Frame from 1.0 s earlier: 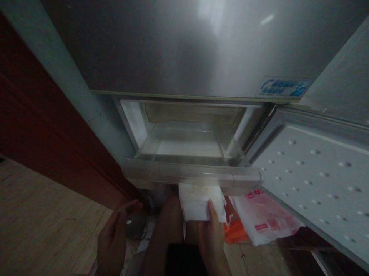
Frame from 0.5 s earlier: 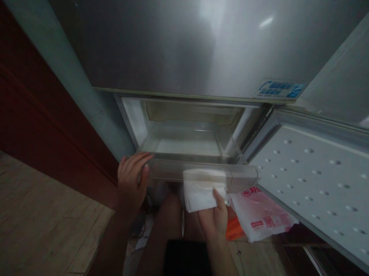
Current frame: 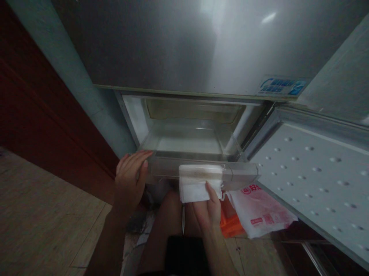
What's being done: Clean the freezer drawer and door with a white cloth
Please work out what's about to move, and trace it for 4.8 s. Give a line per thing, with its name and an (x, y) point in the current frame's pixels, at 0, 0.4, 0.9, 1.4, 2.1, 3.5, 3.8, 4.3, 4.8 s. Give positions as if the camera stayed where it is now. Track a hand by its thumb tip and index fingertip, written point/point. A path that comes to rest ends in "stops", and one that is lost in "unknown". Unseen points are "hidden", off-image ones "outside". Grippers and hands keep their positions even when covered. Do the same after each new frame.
white cloth: (200, 182) (174, 181) (205, 183) (208, 186) (173, 178) (207, 182) (190, 180) (198, 182) (180, 180)
right hand: (207, 182)/(204, 172) (179, 178)/(177, 173) (211, 182)/(205, 174) (215, 185)/(211, 176) (178, 179)/(172, 169) (212, 183)/(208, 173) (195, 181)/(192, 172) (203, 183)/(200, 175) (185, 181)/(182, 171)

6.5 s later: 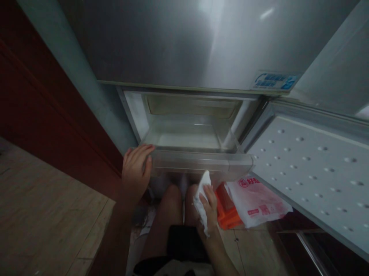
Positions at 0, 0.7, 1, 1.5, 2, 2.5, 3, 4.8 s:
white cloth: (202, 198) (186, 178) (176, 169) (174, 167) (174, 182) (181, 178) (174, 171) (187, 171)
right hand: (200, 210)/(207, 201) (189, 182)/(183, 170) (176, 178)/(167, 166) (171, 175)/(161, 164) (173, 187)/(164, 181) (181, 184)/(171, 176) (169, 178)/(160, 171) (184, 178)/(175, 171)

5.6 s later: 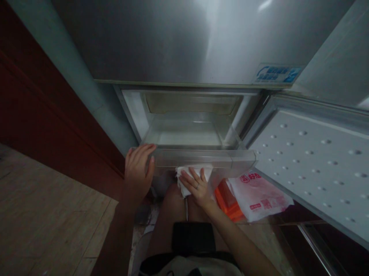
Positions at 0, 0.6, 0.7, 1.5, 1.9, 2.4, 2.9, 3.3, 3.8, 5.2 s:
white cloth: (192, 179) (197, 171) (198, 172) (206, 171) (205, 183) (206, 170) (205, 178) (206, 182) (205, 169) (203, 172)
right hand: (191, 185)/(180, 178) (200, 175)/(191, 168) (201, 176)/(192, 168) (210, 179)/(201, 168) (209, 189)/(203, 177) (208, 175)/(201, 166) (209, 182)/(203, 173) (208, 185)/(203, 176) (204, 174)/(202, 166) (203, 176)/(202, 170)

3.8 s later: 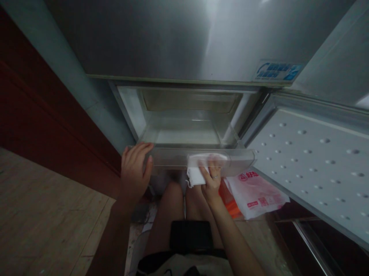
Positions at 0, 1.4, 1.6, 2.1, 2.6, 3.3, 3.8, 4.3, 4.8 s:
white cloth: (204, 168) (202, 171) (202, 170) (197, 179) (201, 167) (194, 179) (195, 168) (179, 167) (171, 174)
right hand: (203, 172)/(201, 165) (202, 175)/(200, 169) (203, 174)/(200, 168) (204, 181)/(195, 175) (204, 173)/(199, 166) (200, 183)/(191, 174) (194, 175)/(183, 164) (178, 173)/(165, 160) (169, 179)/(158, 169)

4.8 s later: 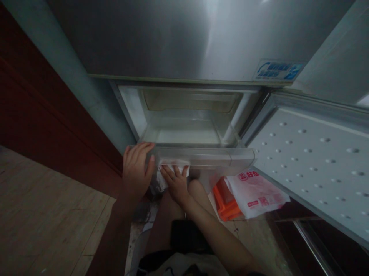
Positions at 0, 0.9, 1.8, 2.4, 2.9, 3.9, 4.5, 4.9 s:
white cloth: (171, 173) (177, 164) (181, 169) (204, 169) (205, 166) (204, 174) (204, 180) (208, 180)
right hand: (170, 179)/(159, 168) (173, 172)/(162, 162) (177, 176)/(169, 167) (202, 174)/(195, 165) (205, 173)/(200, 164) (207, 180)/(203, 170) (209, 184)/(204, 173) (214, 183)/(208, 172)

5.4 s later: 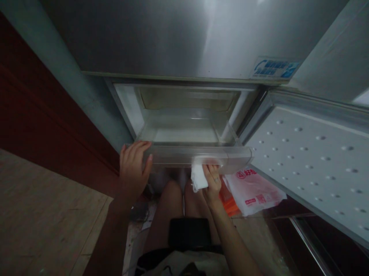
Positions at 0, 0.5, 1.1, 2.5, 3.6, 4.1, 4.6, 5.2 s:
white cloth: (204, 173) (190, 163) (179, 176) (171, 180) (236, 176) (226, 155) (218, 150) (213, 136)
clear plastic freezer drawer: (186, 146) (186, 146) (186, 146) (186, 146) (188, 146) (186, 139) (186, 135) (186, 125)
left hand: (151, 156)/(153, 144) (151, 155)/(153, 144) (151, 156)/(152, 145) (152, 156)/(152, 143) (159, 163)/(126, 158) unknown
right hand: (205, 177)/(204, 167) (190, 171)/(181, 162) (179, 182)/(170, 175) (173, 185)/(162, 181) (234, 176)/(238, 165) (226, 154)/(235, 146) (219, 153)/(221, 144) (215, 138)/(223, 129)

